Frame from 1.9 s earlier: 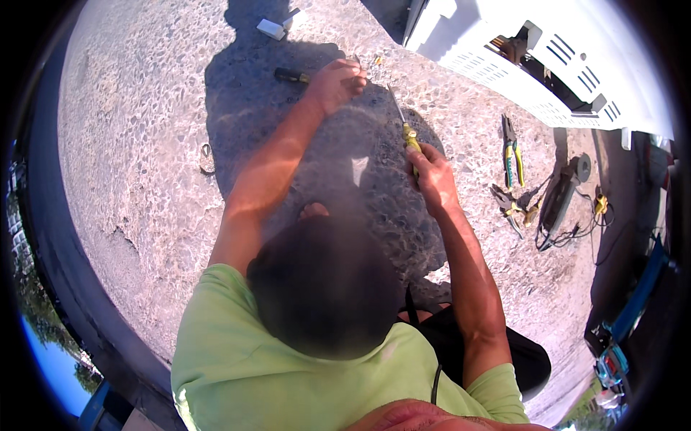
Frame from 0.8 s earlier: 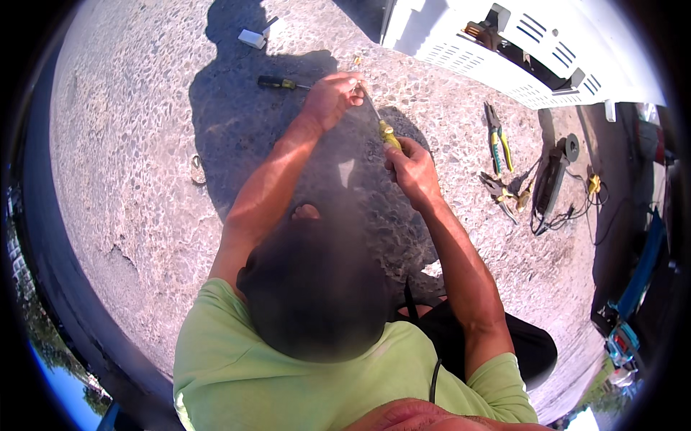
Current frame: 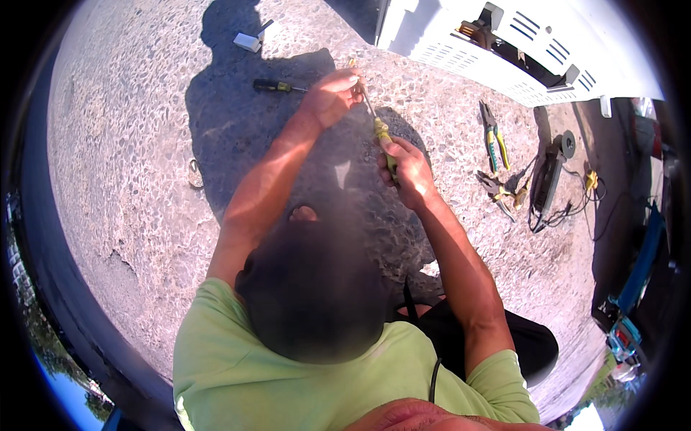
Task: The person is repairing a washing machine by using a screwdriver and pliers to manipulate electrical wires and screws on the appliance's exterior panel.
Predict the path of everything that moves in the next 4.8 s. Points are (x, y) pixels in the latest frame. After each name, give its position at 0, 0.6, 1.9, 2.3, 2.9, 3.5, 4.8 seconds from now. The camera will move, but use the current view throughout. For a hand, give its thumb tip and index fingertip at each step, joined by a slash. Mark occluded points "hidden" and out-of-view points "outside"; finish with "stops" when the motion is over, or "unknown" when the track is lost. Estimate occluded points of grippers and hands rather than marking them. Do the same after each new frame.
yellow-handled screwdriver: (380, 128) (387, 93) (381, 85) (381, 85) (377, 87) (387, 86) (386, 86)
small metal screw: (358, 79) (381, 51) (381, 46) (381, 50) hidden hidden hidden
left hand: (351, 78)/(359, 72) (378, 47)/(384, 51) (379, 45)/(383, 50) (379, 50)/(385, 57) (381, 56)/(385, 63) (389, 60)/(391, 66) (387, 57)/(391, 63)
right hand: (385, 141)/(377, 146) (386, 101)/(381, 108) (379, 91)/(373, 95) (379, 89)/(373, 94) (385, 96)/(374, 97) (383, 95)/(381, 102) (380, 93)/(386, 99)

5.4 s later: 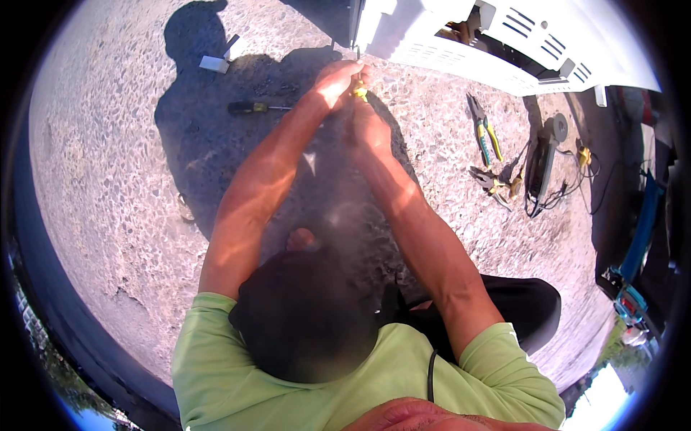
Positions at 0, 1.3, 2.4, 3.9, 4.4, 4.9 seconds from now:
yellow-handled screwdriver: (360, 93) (361, 95) (368, 104) (359, 99) stops
left hand: (362, 62)/(368, 69) (363, 59)/(365, 66) (369, 75)/(365, 84) (363, 57)/(364, 61) stops
right hand: (358, 98)/(352, 107) (371, 97)/(353, 106) (376, 118)/(366, 118) (367, 105)/(357, 103) (372, 102)/(352, 104) (369, 99)/(354, 104)

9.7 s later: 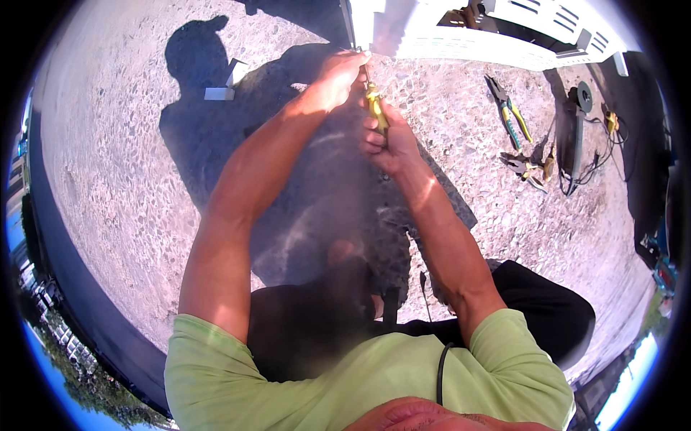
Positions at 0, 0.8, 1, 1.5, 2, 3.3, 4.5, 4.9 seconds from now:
yellow-handled screwdriver: (374, 102) (366, 92) (382, 95) (375, 164) (414, 137) (483, 176) (494, 177) (500, 189)
black-handled screwdriver: hidden hidden (266, 134) (266, 134) (271, 129) (435, 157) (480, 164) (432, 129)
left hand: (370, 54)/(371, 60) (364, 55)/(363, 64) (372, 64)/(371, 77) (378, 141)/(370, 135) (291, 130)/(289, 117) (433, 168)/(427, 160) (478, 175)/(470, 166) (425, 136)/(421, 128)
right hand: (384, 102)/(364, 106) (368, 98)/(361, 103) (391, 93)/(370, 96) (376, 131)/(362, 133) (404, 141)/(405, 149) (479, 167)/(459, 181) (492, 167)/(470, 179) (498, 182)/(485, 196)

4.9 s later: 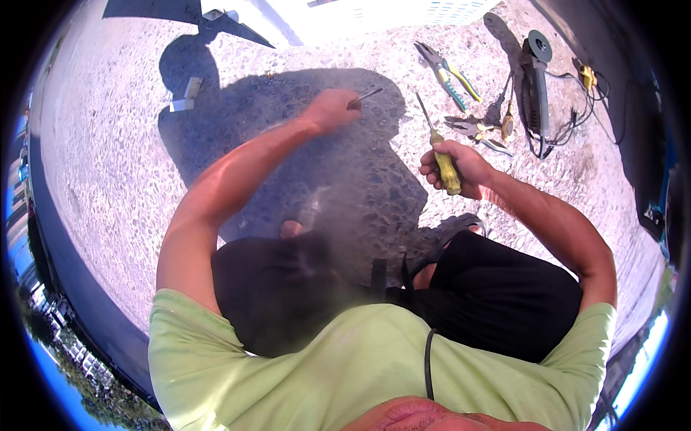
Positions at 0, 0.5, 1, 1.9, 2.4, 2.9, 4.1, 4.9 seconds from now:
yellow-handled screwdriver: (441, 152) (450, 147) (451, 125) (463, 128) (451, 124) (415, 179) (403, 138) (428, 134)
black-handled screwdriver: (354, 102) (352, 104) (405, 107) (413, 114) (405, 106) (415, 113) (403, 138) hidden
small metal screw: hidden hidden (424, 123) (431, 123) hidden hidden (435, 108) (470, 124)
left hand: (357, 112)/(356, 106) (369, 110)/(366, 109) (417, 115)/(418, 118) (425, 124)/(429, 122) (419, 114)/(415, 115) (416, 119)/(413, 137) (420, 99)/(417, 130) (422, 109)/(401, 116)
right hand: (437, 145)/(425, 161) (444, 143)/(431, 153) (440, 118)/(424, 122) (455, 111)/(425, 117) (449, 108)/(419, 125) (412, 167)/(408, 180) (456, 118)/(437, 112) (478, 131)/(475, 128)

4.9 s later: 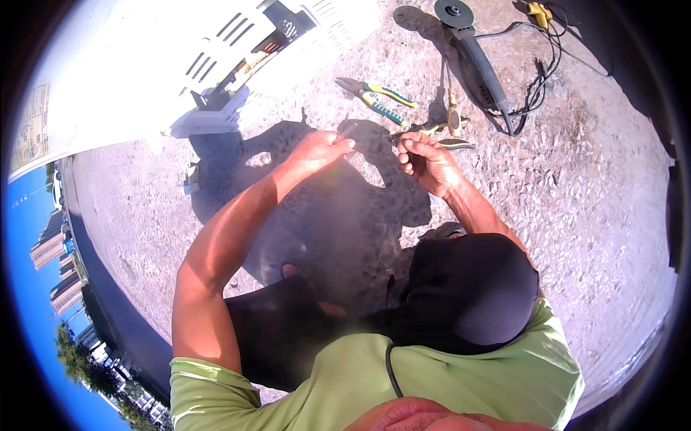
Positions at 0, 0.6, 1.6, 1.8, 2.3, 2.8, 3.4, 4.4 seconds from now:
yellow-handled screwdriver: (353, 167) (377, 156) (372, 193) stops
small metal screw: (397, 138) (414, 108) (382, 37) (371, 30) (368, 25) stops
left hand: (351, 143)/(340, 155) (388, 129)/(380, 134) (366, 149)/(368, 158) (371, 149)/(372, 158) (368, 149)/(371, 161) stops
right hand: (409, 142)/(406, 140) (423, 111)/(416, 110) (386, 36)/(385, 40) (375, 29)/(373, 29) (370, 29)/(370, 28) (375, 29)/(373, 32) (375, 29)/(374, 30) (369, 26)/(371, 28)

